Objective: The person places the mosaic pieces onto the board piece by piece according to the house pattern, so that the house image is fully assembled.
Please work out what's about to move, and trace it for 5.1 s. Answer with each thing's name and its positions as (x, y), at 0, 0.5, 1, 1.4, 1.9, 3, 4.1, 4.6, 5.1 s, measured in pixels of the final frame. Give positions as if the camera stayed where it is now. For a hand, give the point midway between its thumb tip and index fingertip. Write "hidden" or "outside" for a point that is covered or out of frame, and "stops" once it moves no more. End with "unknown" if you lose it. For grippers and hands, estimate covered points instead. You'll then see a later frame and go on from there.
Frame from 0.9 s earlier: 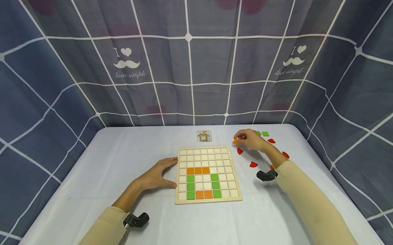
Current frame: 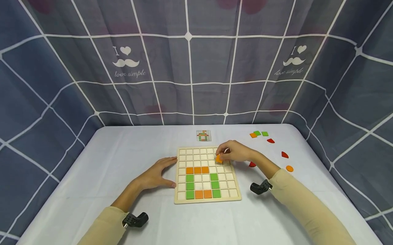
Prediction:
orange square tile: (219, 159) (213, 169) stops
red quarter-circle tile: (239, 150) (239, 150) (239, 150) (239, 151) (239, 152) (209, 158) (182, 171) stops
right hand: (217, 159) (210, 168) (214, 167) (231, 153) (238, 153) (207, 161) (179, 174) (182, 172) (199, 166)

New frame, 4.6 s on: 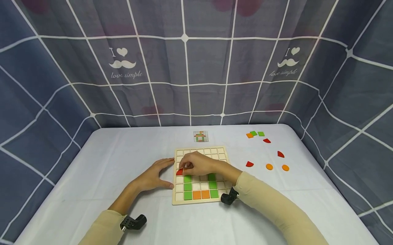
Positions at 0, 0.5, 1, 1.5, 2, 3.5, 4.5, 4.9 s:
red quarter-circle tile: (249, 164) (249, 164) (249, 164) (249, 164) (248, 163) (221, 167) (218, 169) (217, 170)
right hand: (179, 173) (197, 167) (218, 161) (242, 157) (246, 165) (218, 171) stops

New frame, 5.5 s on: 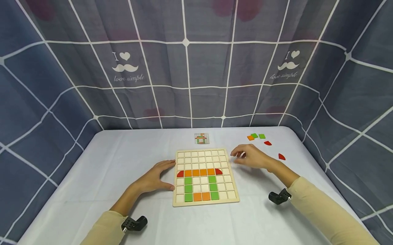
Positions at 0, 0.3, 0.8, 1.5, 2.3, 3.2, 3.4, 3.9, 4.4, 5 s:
green square tile: (254, 135) (254, 135) (254, 135) (255, 137) (250, 143) (219, 155) (212, 158) (196, 165) stops
right hand: (232, 160) (240, 148) (255, 132) (256, 137) (252, 143) (218, 155) (211, 158) (195, 166) (194, 167) (204, 160)

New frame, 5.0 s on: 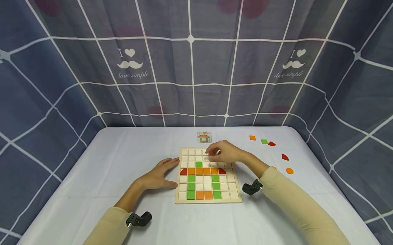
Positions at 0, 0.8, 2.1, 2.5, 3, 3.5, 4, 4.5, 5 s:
green square tile: (264, 142) hidden (264, 141) (261, 141) (243, 145) (229, 149) (221, 152) (215, 156) (209, 160)
right hand: (207, 158) (241, 138) (265, 142) (261, 142) (244, 145) (230, 149) (221, 152) (215, 156) (209, 160)

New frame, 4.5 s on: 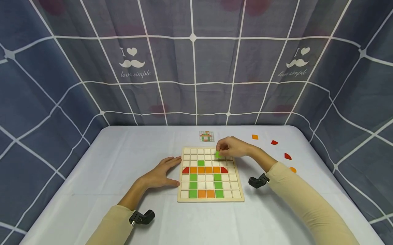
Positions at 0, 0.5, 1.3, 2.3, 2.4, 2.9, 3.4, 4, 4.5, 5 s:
green square tile: (217, 155) (211, 159) (208, 163) stops
red quarter-circle tile: (274, 142) (274, 142) (274, 142) (274, 142) (274, 142) (274, 142) (274, 142) (273, 141) (254, 141) (237, 147)
right hand: (218, 155) (211, 159) (207, 164) (239, 146) (244, 143) (270, 139) (274, 142) (271, 142) (253, 144) (235, 151)

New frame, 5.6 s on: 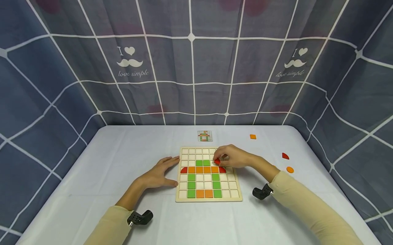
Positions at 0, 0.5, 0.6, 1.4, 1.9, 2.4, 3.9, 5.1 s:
red quarter-circle tile: (285, 156) (285, 156) (285, 156) (285, 156) (285, 156) (285, 156) (256, 149) (208, 158)
right hand: (215, 164) (212, 165) (211, 164) (225, 156) (246, 151) (269, 150) (254, 153) (206, 161)

